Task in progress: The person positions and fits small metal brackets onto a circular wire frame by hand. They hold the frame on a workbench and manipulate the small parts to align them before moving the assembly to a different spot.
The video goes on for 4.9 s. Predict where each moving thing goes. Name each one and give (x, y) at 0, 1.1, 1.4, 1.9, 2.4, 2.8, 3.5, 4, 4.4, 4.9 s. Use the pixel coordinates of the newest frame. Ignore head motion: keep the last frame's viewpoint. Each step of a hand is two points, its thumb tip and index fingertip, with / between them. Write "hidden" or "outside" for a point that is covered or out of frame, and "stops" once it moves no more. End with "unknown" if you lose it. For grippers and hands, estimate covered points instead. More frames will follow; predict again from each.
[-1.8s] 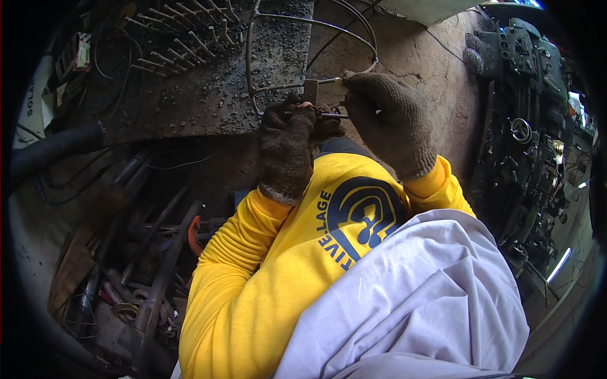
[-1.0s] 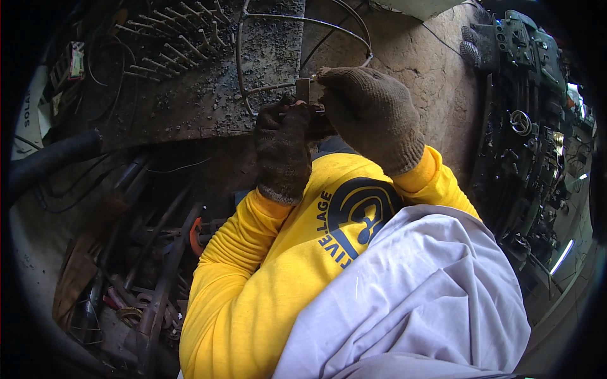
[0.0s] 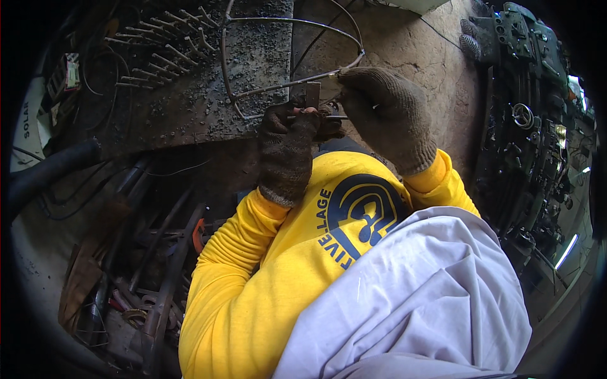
small flat metal bracket with thin rod: (312, 99) (301, 115) (339, 111) (301, 93) (303, 95) (305, 94) (304, 92) (305, 96) (314, 91) (316, 91)
small pale chalk piece: (339, 74) (327, 116) (350, 125) (366, 86) (335, 82) (327, 80) (314, 77) (331, 73) (349, 70) (339, 72)
left hand: (313, 116)/(307, 114) (301, 135)/(291, 127) (336, 130)/(325, 122) (300, 111)/(290, 102) (302, 112)/(298, 99) (304, 110)/(300, 100) (313, 112)/(299, 101) (306, 114)/(297, 105) (316, 108)/(312, 101) (315, 105)/(312, 99)
right hand: (345, 98)/(342, 81) (344, 126)/(340, 112) (359, 130)/(354, 118) (372, 101)/(370, 88) (348, 97)/(344, 84) (340, 94)/(336, 80) (326, 95)/(323, 83) (350, 95)/(351, 86) (358, 86)/(354, 73) (352, 88)/(344, 76)

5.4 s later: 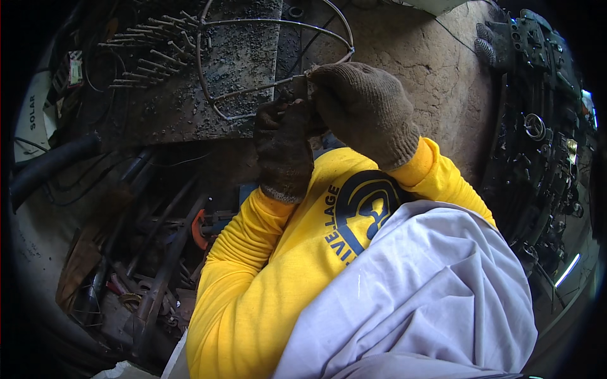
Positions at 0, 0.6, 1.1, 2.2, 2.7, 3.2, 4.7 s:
small flat metal bracket with thin rod: (300, 89) (311, 94) (312, 87) (311, 86) (309, 86) (318, 93) (312, 84)
small pale chalk piece: (308, 73) (345, 72) (341, 67) (325, 69) (323, 69) (350, 68) (337, 65)
left hand: (310, 111)/(296, 101) (304, 110)/(304, 101) (311, 100)/(311, 92) (310, 102)/(311, 93) (310, 104)/(307, 93) (314, 107)/(315, 98) (306, 98)/(301, 94)
right hand: (318, 89)/(314, 80) (356, 86)/(352, 74) (351, 84)/(345, 71) (338, 82)/(331, 71) (336, 84)/(328, 74) (360, 84)/(355, 71) (350, 79)/(343, 67)

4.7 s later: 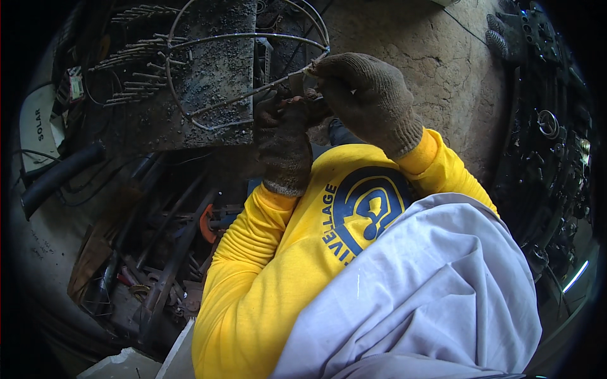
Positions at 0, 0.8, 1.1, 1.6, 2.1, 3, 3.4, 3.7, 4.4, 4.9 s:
small flat metal bracket with thin rod: (296, 86) (308, 90) (302, 85) (300, 84) (299, 83) (305, 104) (322, 111) (278, 115) (273, 120) (273, 120)
small pale chalk piece: (310, 68) (339, 70) (333, 68) (328, 68) (317, 65) (333, 113) (330, 88) (328, 70) (323, 84) (317, 65)
left hand: (289, 102)/(286, 97) (296, 105)/(298, 100) (295, 101)/(297, 96) (298, 100)/(294, 96) (295, 100)/(293, 95) (309, 119)/(294, 114) (320, 126)/(304, 118) (279, 125)/(264, 124) (273, 128)/(260, 128) (271, 129)/(259, 133)
right hand: (325, 82)/(317, 69) (352, 81)/(347, 71) (349, 80)/(344, 68) (344, 80)/(339, 66) (331, 77)/(326, 64) (350, 122)/(341, 107) (339, 128)/(336, 115) (336, 78)/(336, 69) (332, 89)/(329, 82) (326, 78)/(326, 70)

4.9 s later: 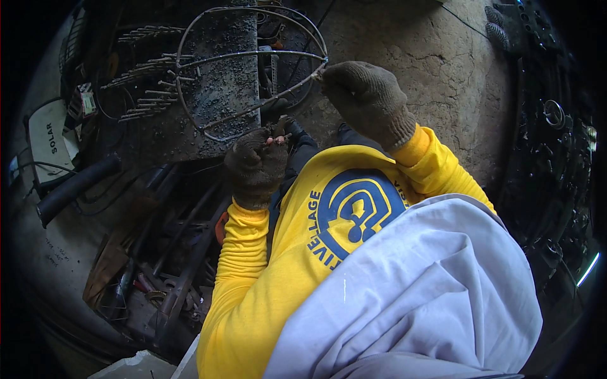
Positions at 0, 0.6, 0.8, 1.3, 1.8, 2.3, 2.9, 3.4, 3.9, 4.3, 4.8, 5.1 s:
small flat metal bracket with thin rod: (280, 129) (280, 130) (281, 130) (280, 133) (286, 141) (287, 144) hidden hidden hidden hidden hidden hidden
small pale chalk piece: (316, 76) (305, 81) (315, 96) (316, 94) (296, 86) (296, 94) (269, 98) (273, 102) (273, 114) (233, 115) (243, 121) (221, 119)
left hand: (279, 138)/(267, 142) (281, 138)/(273, 136) (281, 139)/(273, 136) (281, 142)/(273, 139) (287, 147)/(281, 143) (288, 151)/(280, 142) (284, 161)/(278, 151) (282, 160)/(277, 152) (283, 163)/(279, 152) (286, 164)/(283, 156) (286, 164)/(283, 155) (288, 164)/(288, 154)
right hand: (325, 87)/(325, 80) (317, 91)/(315, 81) (322, 99)/(322, 94) (324, 98)/(323, 92) (302, 95)/(306, 87) (308, 106)/(306, 95) (276, 107)/(281, 99) (281, 111)/(284, 105) (282, 125)/(284, 115) (241, 123)/(243, 113) (247, 128)/(254, 123) (229, 127)/(231, 116)

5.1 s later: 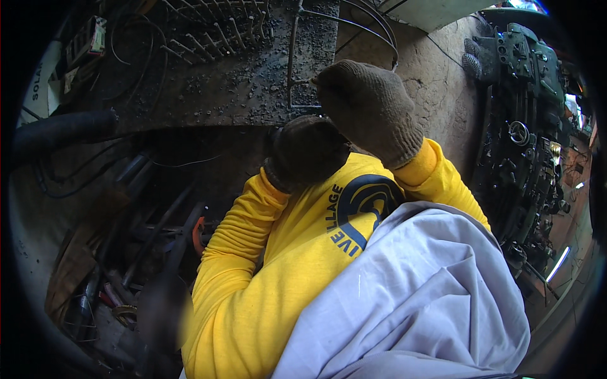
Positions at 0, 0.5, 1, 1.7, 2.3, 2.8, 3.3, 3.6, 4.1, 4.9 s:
small flat metal bracket with thin rod: hidden hidden (346, 112) (459, 124) (468, 108) (460, 86) (474, 70) (476, 70) (465, 62) (463, 66)
small pale chalk piece: (313, 80) (375, 111) (408, 132) (450, 127) hidden hidden hidden hidden hidden hidden
left hand: (343, 146)/(346, 136) (335, 147)/(337, 137) (339, 118)/(336, 112) (456, 129)/(455, 121) (466, 114)/(465, 106) (457, 90)/(456, 83) (473, 74)/(472, 67) (476, 73)/(475, 67) (465, 67)/(463, 61) (463, 68)/(461, 63)
right hand: (323, 89)/(324, 81) (343, 124)/(340, 116) (410, 133)/(407, 126) (449, 134)/(447, 126) (465, 117)/(458, 113) (466, 96)/(460, 93) (480, 79)/(474, 78) (482, 77)/(477, 74) (475, 80)/(471, 76) (467, 87)/(463, 86)

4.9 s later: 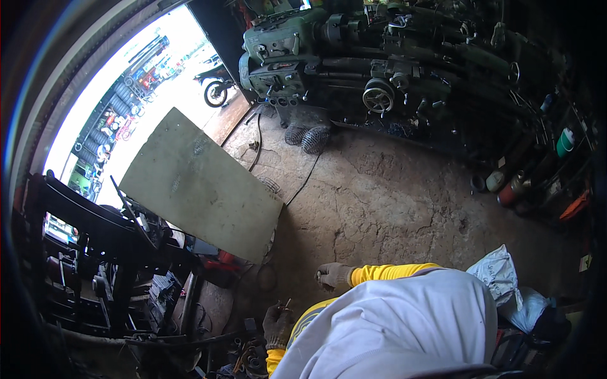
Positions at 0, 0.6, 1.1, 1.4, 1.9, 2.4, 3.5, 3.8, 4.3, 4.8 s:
small flat metal bracket with thin rod: (286, 305) (292, 304) (296, 304) (295, 308) (289, 335) (281, 377) outside outside stops
left hand: (287, 310)/(284, 305) (290, 310)/(287, 306) (294, 310)/(291, 305) (294, 313)/(289, 308) (287, 337)/(286, 336) outside outside outside stops
right hand: (315, 277)/(316, 280) (330, 277)/(329, 273) unknown

